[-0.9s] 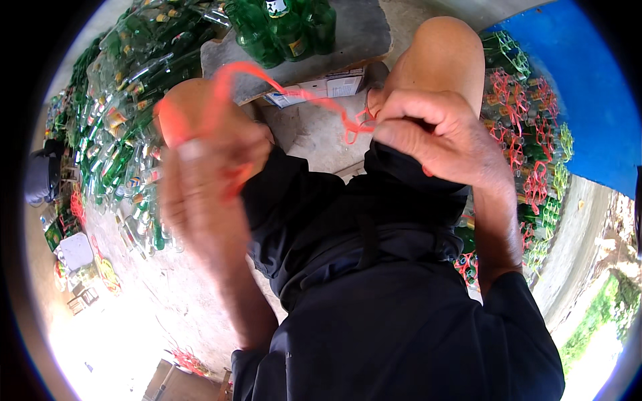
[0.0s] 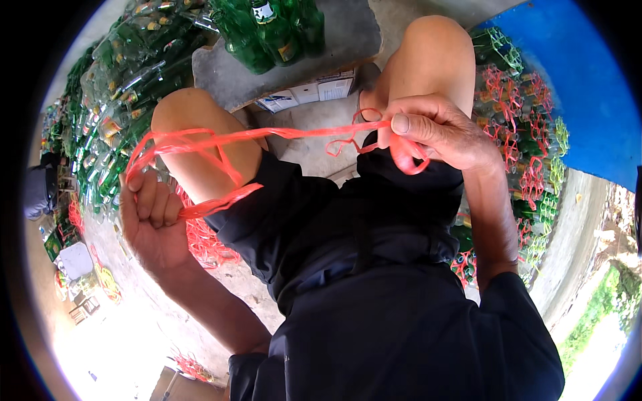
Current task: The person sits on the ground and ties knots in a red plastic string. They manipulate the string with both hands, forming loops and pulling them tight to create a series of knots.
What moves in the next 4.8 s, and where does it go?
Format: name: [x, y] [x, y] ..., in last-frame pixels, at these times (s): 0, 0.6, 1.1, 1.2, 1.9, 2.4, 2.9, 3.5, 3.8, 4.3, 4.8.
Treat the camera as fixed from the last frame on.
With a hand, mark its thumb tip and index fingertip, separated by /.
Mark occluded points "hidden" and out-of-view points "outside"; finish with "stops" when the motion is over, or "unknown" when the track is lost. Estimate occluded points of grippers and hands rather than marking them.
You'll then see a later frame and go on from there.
red plastic string: [236, 136] [201, 132] [321, 91] [333, 103] [211, 125] [305, 121] [220, 117] [332, 159] [286, 112] [275, 83] [353, 55]
left hand: [123, 185]/[133, 191] [93, 209]/[101, 196] [308, 115]/[326, 109] [322, 121]/[335, 117] [107, 183]/[116, 189] [309, 135]/[319, 124] [112, 177]/[129, 181] [315, 152]/[325, 157] [214, 119]/[233, 133] [176, 110]/[195, 108] [332, 75]/[350, 91]
right hand: [393, 118]/[390, 148] [402, 128]/[402, 145] [358, 162]/[368, 161] [357, 156]/[367, 157] [396, 104]/[403, 114] [326, 169]/[338, 163] [423, 120]/[428, 135] [387, 160]/[401, 154] [489, 119]/[492, 127] [541, 114]/[534, 120] [467, 131]/[475, 133]

